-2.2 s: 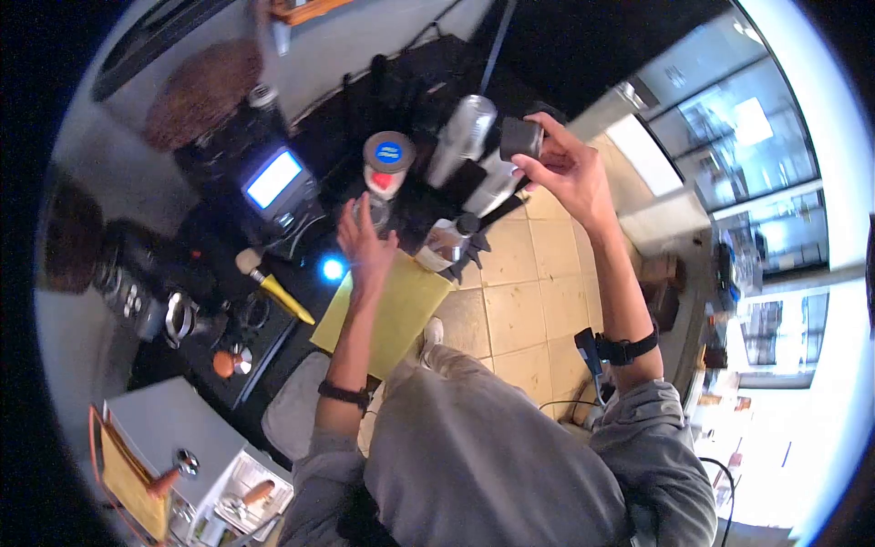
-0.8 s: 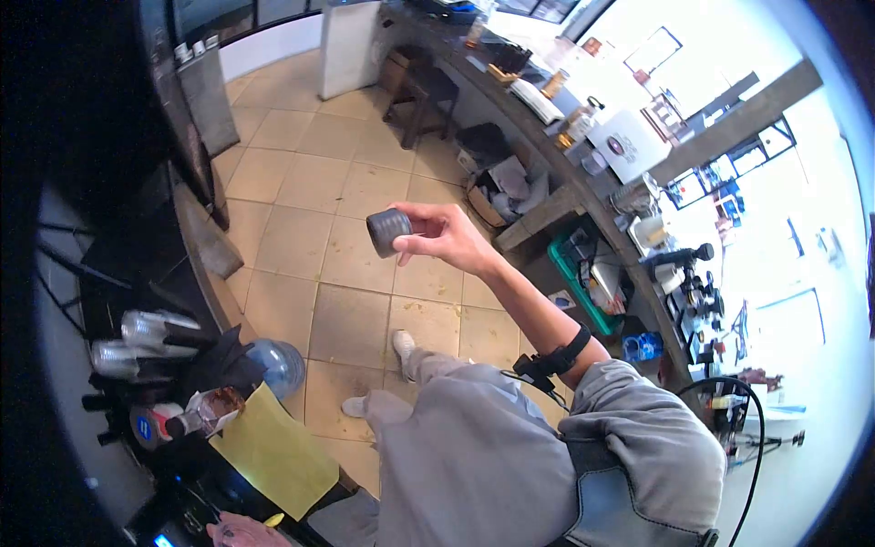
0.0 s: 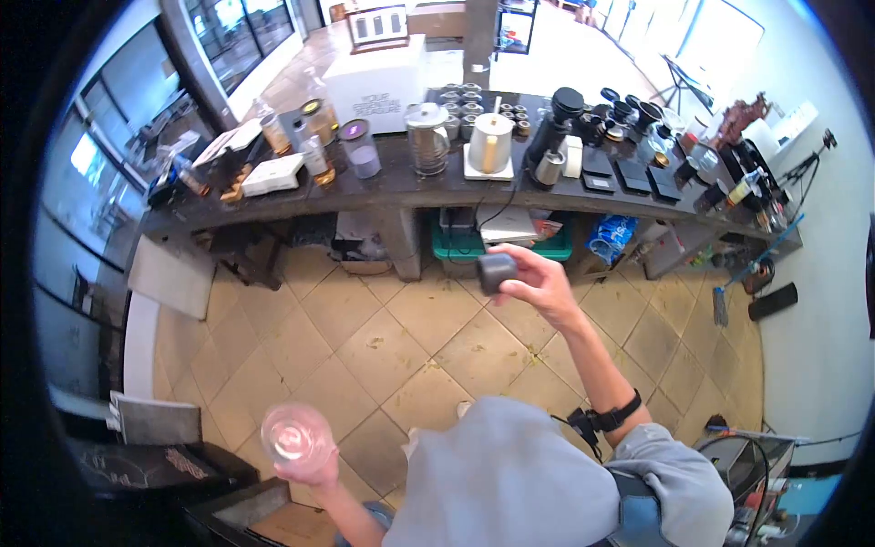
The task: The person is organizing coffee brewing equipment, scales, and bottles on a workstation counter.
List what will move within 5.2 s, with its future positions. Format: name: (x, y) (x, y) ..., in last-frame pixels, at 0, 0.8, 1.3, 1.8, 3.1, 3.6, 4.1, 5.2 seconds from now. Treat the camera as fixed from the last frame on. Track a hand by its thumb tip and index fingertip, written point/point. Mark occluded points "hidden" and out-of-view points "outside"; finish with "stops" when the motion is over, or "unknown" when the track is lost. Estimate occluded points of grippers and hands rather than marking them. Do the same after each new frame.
small dark ceramic cup: (496, 272) (655, 99) (589, 42) (518, 71) (508, 103) stops
clear patterned drinking glass: (295, 438) (451, 125) (475, 111) (479, 93) (447, 96) (450, 100) (456, 97) (714, 185)
left hand: (273, 468)/(276, 422) (432, 104)/(448, 104) (459, 95)/(463, 95) (470, 74)/(465, 82) (441, 78)/(430, 90) (443, 82)/(431, 94) (448, 77)/(440, 91) (712, 164)/(703, 169)
right hand: (501, 289)/(493, 250) (654, 102)/(664, 95) (591, 45)/(593, 39) (517, 75)/(515, 67) (511, 106)/(505, 102) (513, 102)/(506, 102) (513, 68)/(508, 70) (726, 188)/(721, 168)

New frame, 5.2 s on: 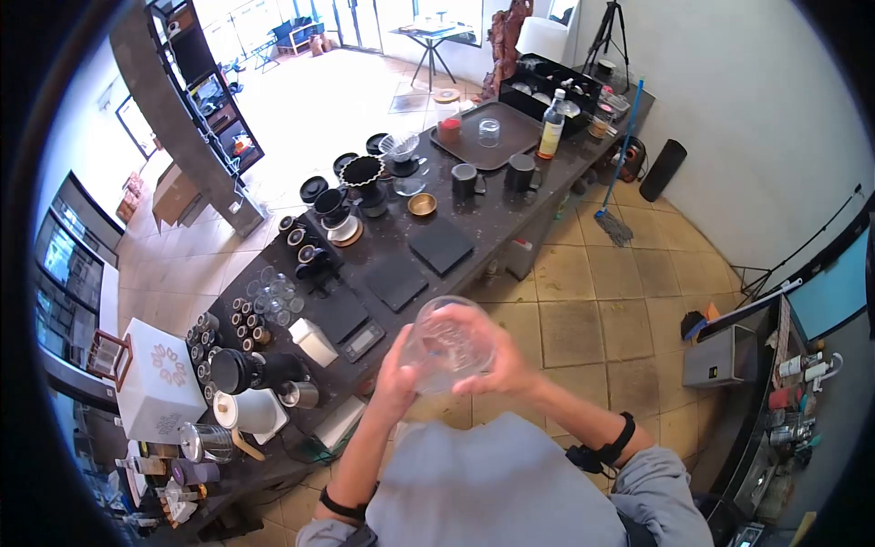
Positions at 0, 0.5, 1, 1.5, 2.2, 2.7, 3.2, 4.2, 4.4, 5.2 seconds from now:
clear patterned drinking glass: (448, 345) (564, 279) (537, 170) (482, 130) (479, 147) stops
dark steel milk pitcher: (465, 179) (465, 179) (465, 179) (465, 179) (462, 181) (461, 183) (473, 184) (382, 544) (307, 544) (138, 321)
black milk pitcher: (520, 172) (520, 172) (520, 172) (520, 172) (520, 172) (516, 178) (516, 175) (426, 237) (402, 236) (362, 233)
left hand: (401, 371)/(417, 321) (572, 311)/(565, 270) (547, 180)/(535, 164) (483, 175)/(471, 158) (474, 181)/(466, 159) (477, 183)/(467, 162) (494, 179)/(466, 164) (414, 533)/outside (332, 539)/outside (139, 319)/(123, 317)
right hand: (454, 394)/(439, 312) (577, 297)/(574, 258) (549, 161)/(546, 159) (486, 132)/(485, 114) (483, 148)/(470, 128) (528, 174)/(505, 157) (525, 163)/(508, 143) (451, 214)/(424, 221) (424, 212)/(403, 222) (361, 219)/(354, 226)

